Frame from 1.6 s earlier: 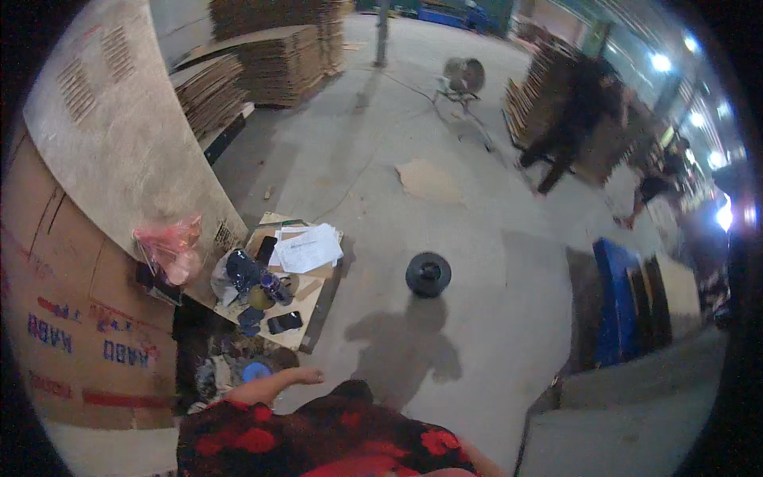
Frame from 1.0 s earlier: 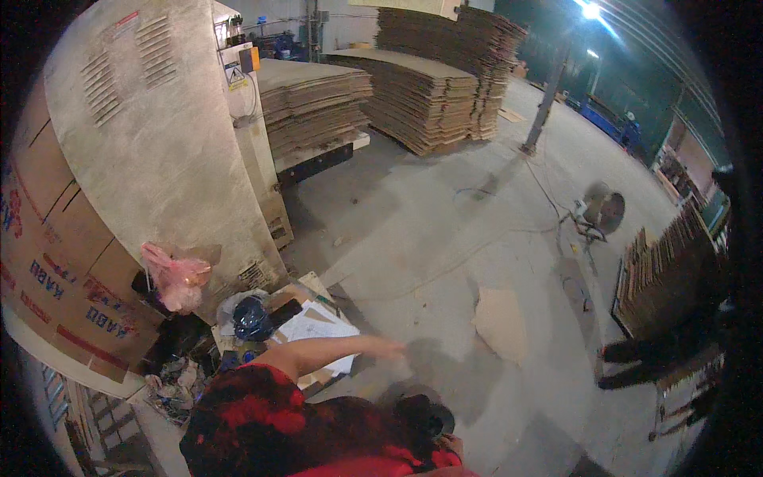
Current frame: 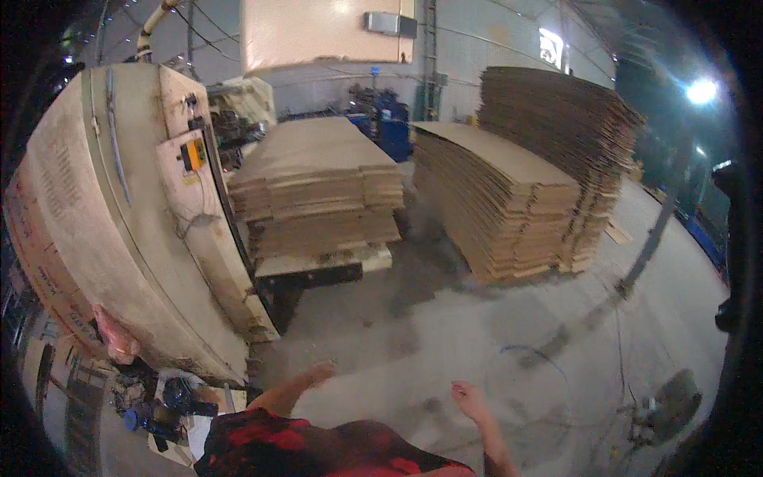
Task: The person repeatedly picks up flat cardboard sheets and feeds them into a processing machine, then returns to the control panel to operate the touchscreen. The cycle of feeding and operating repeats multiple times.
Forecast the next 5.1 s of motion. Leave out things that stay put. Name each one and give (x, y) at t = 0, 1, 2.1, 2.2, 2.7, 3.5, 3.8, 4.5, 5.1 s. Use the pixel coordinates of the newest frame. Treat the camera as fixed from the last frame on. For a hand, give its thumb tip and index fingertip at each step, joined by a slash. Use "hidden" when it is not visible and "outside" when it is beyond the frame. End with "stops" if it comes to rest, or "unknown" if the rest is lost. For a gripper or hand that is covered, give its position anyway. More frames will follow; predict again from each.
left hand: (330, 384)/(330, 377) (380, 256)/(367, 251) (441, 306)/(422, 311) (443, 309)/(425, 317) (435, 323)/(418, 331) (427, 338)/(407, 343) (429, 339)/(412, 348) (429, 341)/(413, 351) (429, 341)/(412, 354)
right hand: (453, 394)/(453, 386) (367, 62)/(366, 53) outside outside outside outside outside outside outside

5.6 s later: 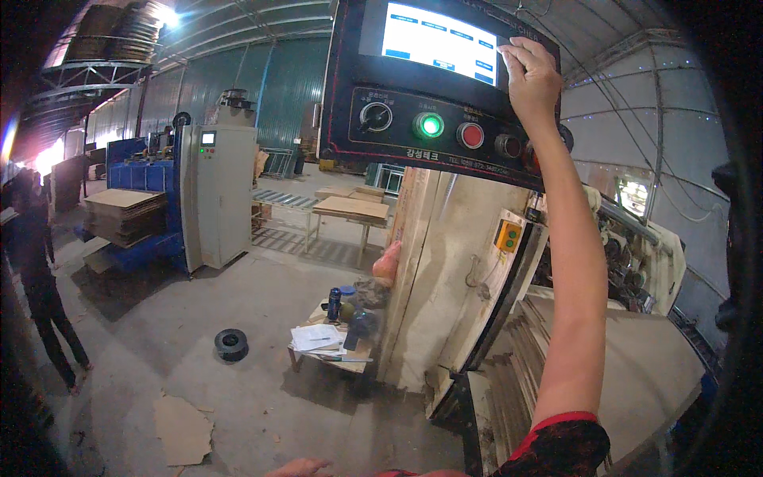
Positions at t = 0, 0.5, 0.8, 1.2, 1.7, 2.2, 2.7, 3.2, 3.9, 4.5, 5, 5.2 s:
left hand: (332, 475)/(330, 460) outside/(330, 461) outside/(329, 463) outside/(334, 466) (329, 476)/(336, 465) (310, 456)/(331, 461) (317, 460)/(328, 458) (323, 463)/(332, 461) outside/(333, 470) outside outside outside/(487, 473)
right hand: (504, 52)/(503, 48) (497, 49)/(496, 43) (501, 47)/(501, 42) (484, 46)/(479, 40) (467, 45)/(464, 38) (477, 54)/(474, 51) (497, 60)/(498, 56) (501, 66)/(500, 63) (544, 135)/(542, 127) (514, 145)/(509, 134) (525, 394)/(525, 388) (601, 454)/(604, 449)

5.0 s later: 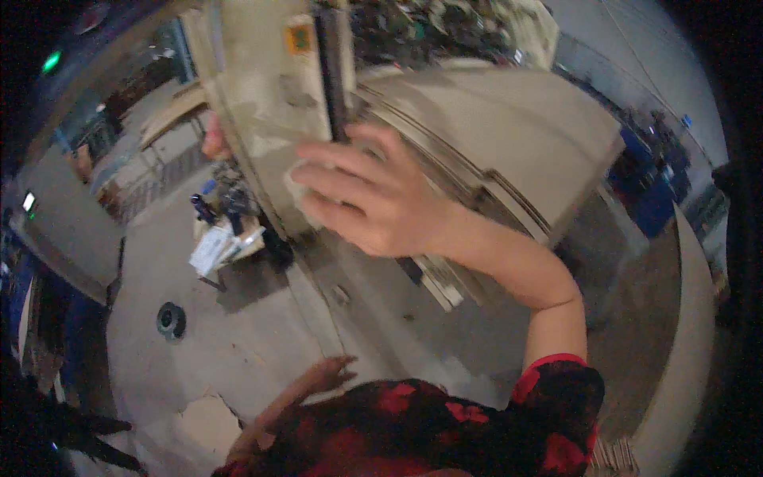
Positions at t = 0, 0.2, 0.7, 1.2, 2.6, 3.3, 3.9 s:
cardboard box blank with blue print: (507, 134) (507, 134) (507, 134) (538, 142) (589, 105) (613, 103) (549, 132)
left hand: (354, 376)/(357, 358) (415, 307)/(412, 283) (452, 152)/(430, 144) (425, 148)/(403, 157) (607, 125)/(593, 110) (627, 136)/(618, 118) (589, 158)/(588, 148)
right hand: (330, 205)/(321, 199) (522, 235)/(522, 229) (646, 251)/(644, 246) (639, 233)/(637, 230) (594, 172)/(585, 160) (595, 126)/(592, 119) (620, 146)/(617, 150)

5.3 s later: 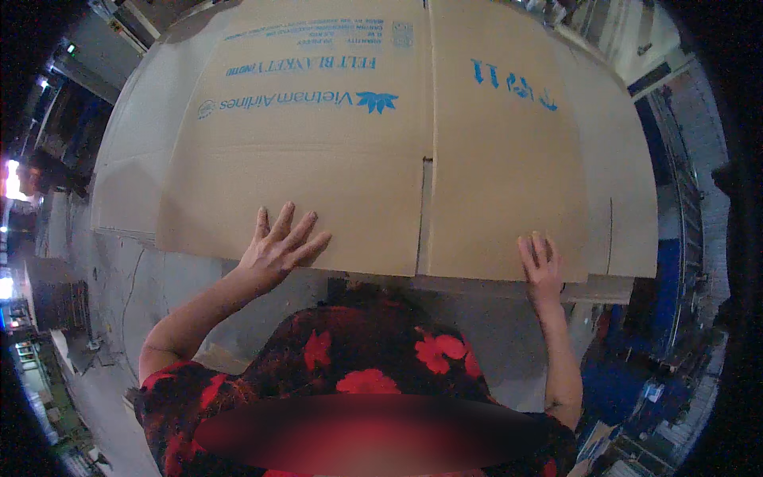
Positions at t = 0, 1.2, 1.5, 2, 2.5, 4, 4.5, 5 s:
cardboard box blank with blue print: (381, 125) (417, 95) (423, 94) (422, 87) (415, 80) (386, 82) (381, 69) (386, 52)
left hand: (295, 254)/(325, 235) (230, 49)/(217, 53) (213, 52)/(209, 54) (209, 42)/(202, 52) (216, 41)/(210, 45) (279, 200)/(293, 169) (237, 156)/(245, 138) (238, 145)/(244, 128)
right hand: (530, 261)/(519, 240) (572, 139)/(583, 145) (596, 125)/(582, 135) (576, 109)/(575, 129) (574, 100)/(582, 116) (491, 242)/(508, 208) (502, 209)/(495, 188) (507, 197)/(497, 175)

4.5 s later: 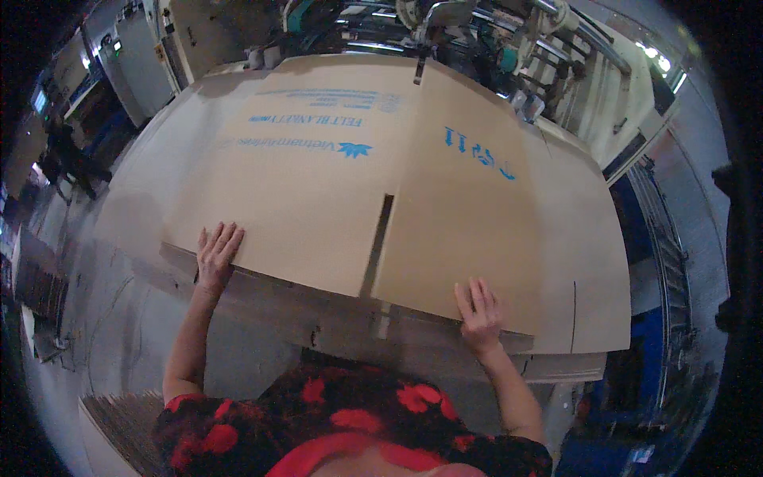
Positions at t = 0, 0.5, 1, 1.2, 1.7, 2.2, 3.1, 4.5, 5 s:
cardboard box blank with blue print: (364, 179) (369, 159) (372, 142) (355, 124) (352, 120) (350, 123) (357, 98) (327, 56) (327, 56)
cardboard box blank with blue print: (137, 191) (137, 191) (137, 191) (137, 191) (137, 191) (137, 191) (137, 191) (282, 212) (249, 209)
left hand: (234, 245)/(242, 230) (235, 235)/(242, 220) (235, 229)/(241, 212) (241, 213)/(249, 198) (255, 188)/(263, 174) (261, 178)/(269, 165) (288, 120)/(301, 105) (139, 254)/(145, 256) (105, 221)/(110, 217)
right hand: (471, 302)/(464, 284) (474, 291)/(465, 273) (483, 284)/(476, 266) (490, 260)/(483, 244) (476, 229)/(461, 208) (464, 215)/(450, 194) (473, 141)/(456, 122) (346, 291)/(348, 268) (310, 307)/(317, 276)

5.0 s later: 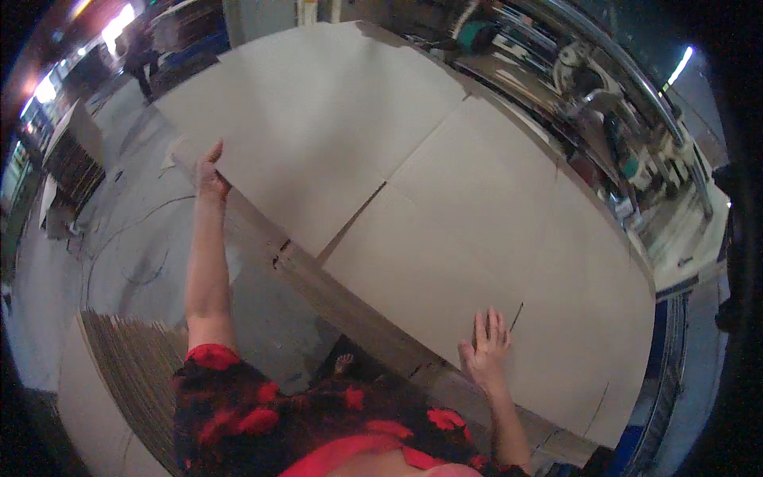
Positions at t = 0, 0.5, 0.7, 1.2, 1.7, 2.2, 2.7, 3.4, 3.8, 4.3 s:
cardboard box blank with blue print: (411, 209) (502, 264) (534, 271) (512, 283) (490, 263) (544, 269) (517, 260) (493, 264) (536, 243) (508, 243)
left hand: (218, 136)/(225, 135) (332, 234)/(377, 186) (364, 311)/(416, 296) (331, 347)/(355, 336) (344, 280)/(363, 265) (341, 270)/(363, 257) (353, 278)/(374, 264) (347, 269)/(365, 258) (349, 243)/(365, 231) (357, 235)/(370, 224)
right hand: (464, 341)/(481, 314) (477, 275)/(473, 250) (621, 229)/(597, 208) (550, 198)/(533, 193) (553, 262)/(562, 253) (565, 433)/(562, 436) (520, 389)/(529, 371) (509, 380)/(515, 363) (539, 385)/(545, 359) (535, 372)/(539, 352)

